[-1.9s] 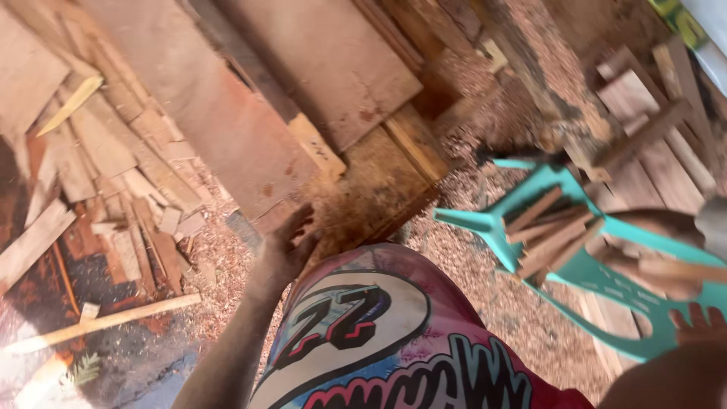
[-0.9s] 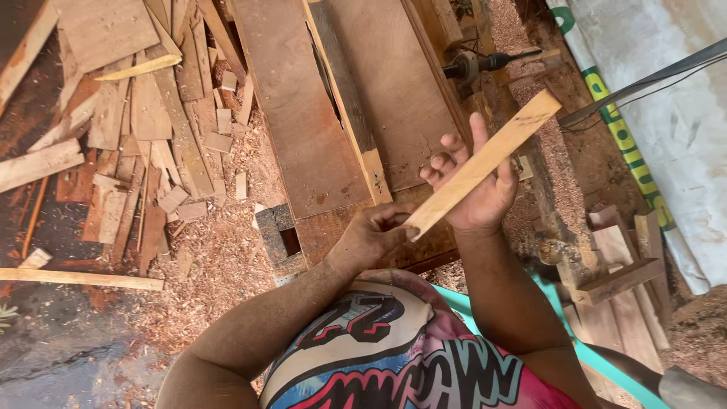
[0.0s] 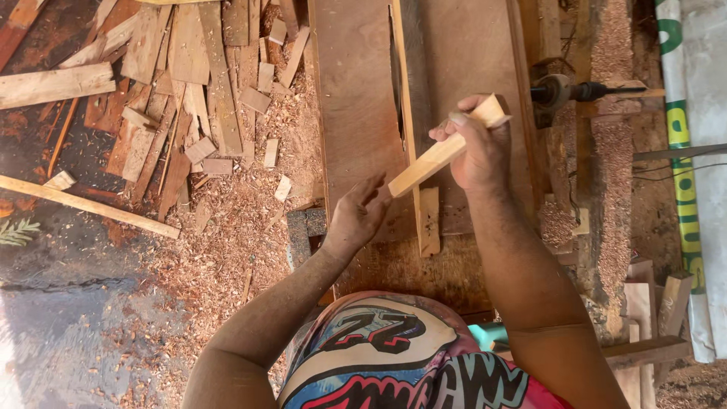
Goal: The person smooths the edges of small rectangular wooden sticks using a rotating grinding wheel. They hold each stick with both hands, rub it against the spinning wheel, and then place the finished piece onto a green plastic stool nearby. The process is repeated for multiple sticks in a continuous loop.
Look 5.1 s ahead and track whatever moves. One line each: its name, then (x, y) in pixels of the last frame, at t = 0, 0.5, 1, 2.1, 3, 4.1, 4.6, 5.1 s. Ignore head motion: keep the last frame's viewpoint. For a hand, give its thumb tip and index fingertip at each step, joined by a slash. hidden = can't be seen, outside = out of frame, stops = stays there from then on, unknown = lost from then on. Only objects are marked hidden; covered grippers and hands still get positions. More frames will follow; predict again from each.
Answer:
small rectangular wooden stick: (446, 149) (439, 129) (434, 93) (447, 16) (487, 39) hidden hidden hidden
small rectangular wooden stick: hidden hidden hidden hidden hidden outside (689, 386) (591, 220)
left hand: (391, 205)/(382, 174) (395, 182)/(390, 149) (402, 136)/(401, 107) (414, 80)/(405, 38) (447, 98)/(437, 61) (464, 275)/(467, 245) (443, 271)/(449, 243) (508, 280)/(517, 253)
right hand: (459, 117)/(462, 107) (463, 76)/(467, 65) (420, 58)/(436, 37) outside/(438, 6) (471, 23)/(479, 26) outside/(574, 406) (709, 392)/(705, 375) (600, 251)/(588, 204)

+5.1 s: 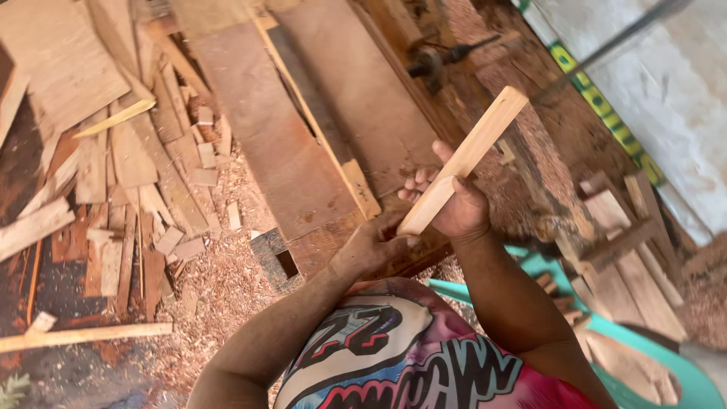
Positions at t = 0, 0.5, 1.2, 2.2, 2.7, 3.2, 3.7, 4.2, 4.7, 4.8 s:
small rectangular wooden stick: (466, 159) (384, 165) (318, 125) (287, 65) (286, 63) (278, 42) (270, 19) (290, 36) (472, 102) (469, 164)
left hand: (411, 242)/(414, 214) (315, 231)/(316, 204) (286, 198)/(284, 182) (285, 123)/(275, 100) (283, 110)/(269, 84) (278, 99)/(262, 70) (283, 86)/(261, 60) (301, 81)/(278, 52) (298, 182)/(285, 160) (343, 206)/(335, 181)
right hand: (459, 179)/(435, 144) (448, 116)/(383, 104) (303, 76)/(300, 60) (259, 50)/(260, 41) (260, 41)/(271, 61) unknown

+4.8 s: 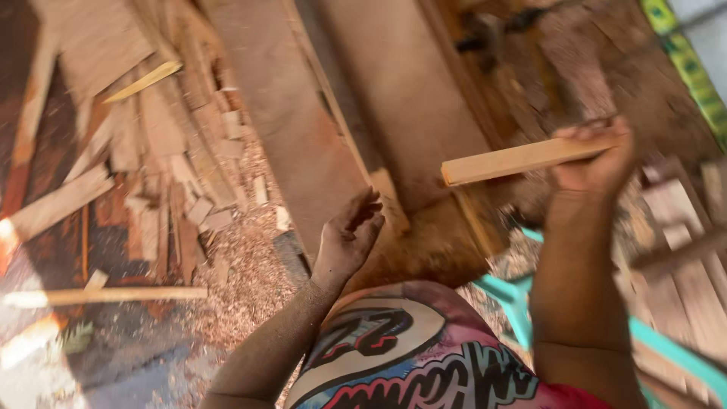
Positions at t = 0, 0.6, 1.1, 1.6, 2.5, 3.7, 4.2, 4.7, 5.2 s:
small rectangular wooden stick: (532, 157) (536, 290) (595, 309) hidden hidden hidden hidden hidden hidden
yellowish rectangular wooden stick: hidden outside (724, 406) (586, 204) (330, 86) (329, 25) (328, 18) outside (372, 76)
left hand: (377, 217)/(368, 186) (420, 252)/(423, 222) (416, 269)/(420, 240) (459, 272)/(461, 235) (324, 143)/(311, 115) (321, 89)/(301, 51) (319, 76)/(298, 37) (316, 57)/(289, 19) (366, 109)/(342, 71)
right hand: (627, 114)/(614, 123) (602, 314)/(574, 315) outside (596, 229)/(577, 186) (283, 41)/(290, 41) unknown

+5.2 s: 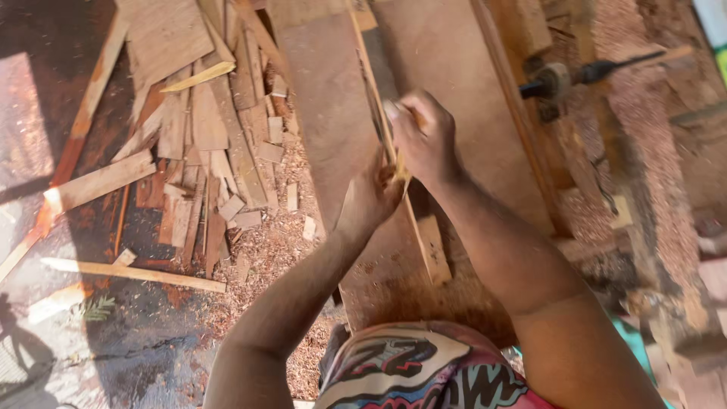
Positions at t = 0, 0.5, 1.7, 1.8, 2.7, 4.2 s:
yellowish rectangular wooden stick: (409, 142) (608, 300) outside stops
small rectangular wooden stick: hidden hidden outside outside (547, 305) (368, 93)
left hand: (401, 180)/(382, 140) (538, 343)/(540, 321) (408, 335)/(402, 305) (403, 335)/(396, 305) (493, 383)/(493, 345) (360, 157)/(349, 122)
right hand: (392, 107)/(399, 116) (583, 293)/(580, 274) outside outside (548, 339)/(514, 274) (344, 80)/(341, 79)

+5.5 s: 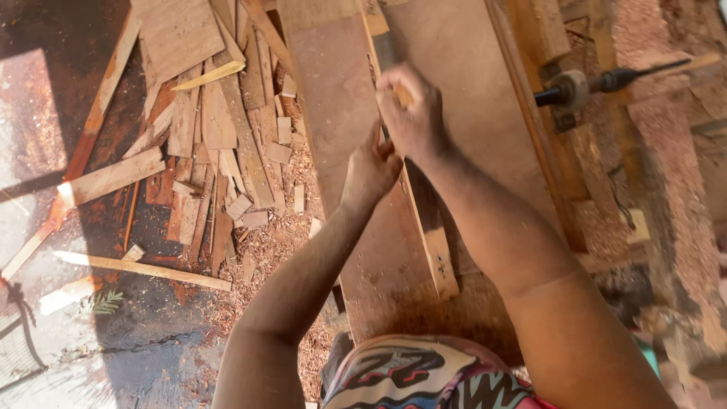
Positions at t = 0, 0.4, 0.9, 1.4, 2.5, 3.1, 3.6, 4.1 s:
small rectangular wooden stick: (399, 102) (499, 265) outside (572, 343) stops
small rectangular wooden stick: hidden hidden outside outside (493, 328) (424, 279) (364, 180) (360, 109)
left hand: (391, 153)/(373, 112) (465, 334)/(467, 283) (446, 374)/(451, 332) (403, 355)/(401, 317) (402, 352)/(415, 337) (358, 320)/(372, 304) (333, 235)/(331, 214) (352, 170)/(345, 140)
right hand: (386, 88)/(383, 86) (521, 273)/(515, 241) outside outside (577, 303)/(527, 286) (485, 261)/(439, 225) (344, 162)/(345, 145) (339, 106)/(339, 101)

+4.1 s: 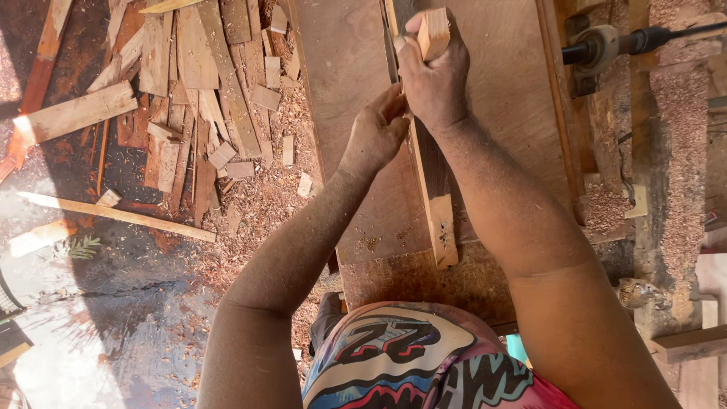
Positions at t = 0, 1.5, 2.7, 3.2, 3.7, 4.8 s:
small rectangular wooden stick: (429, 45) outside (601, 386) (601, 386) hidden hidden
small rectangular wooden stick: hidden hidden outside (666, 406) (515, 231) (406, 59)
left hand: (401, 120)/(396, 82) (415, 66)/(397, 15) (424, 297)/(422, 261) (429, 307)/(435, 274) (446, 293)/(453, 267) (387, 134)/(386, 97)
right hand: (405, 39)/(410, 33) outside outside outside/(692, 408) (561, 256)/(528, 247) (371, 53)/(384, 50)

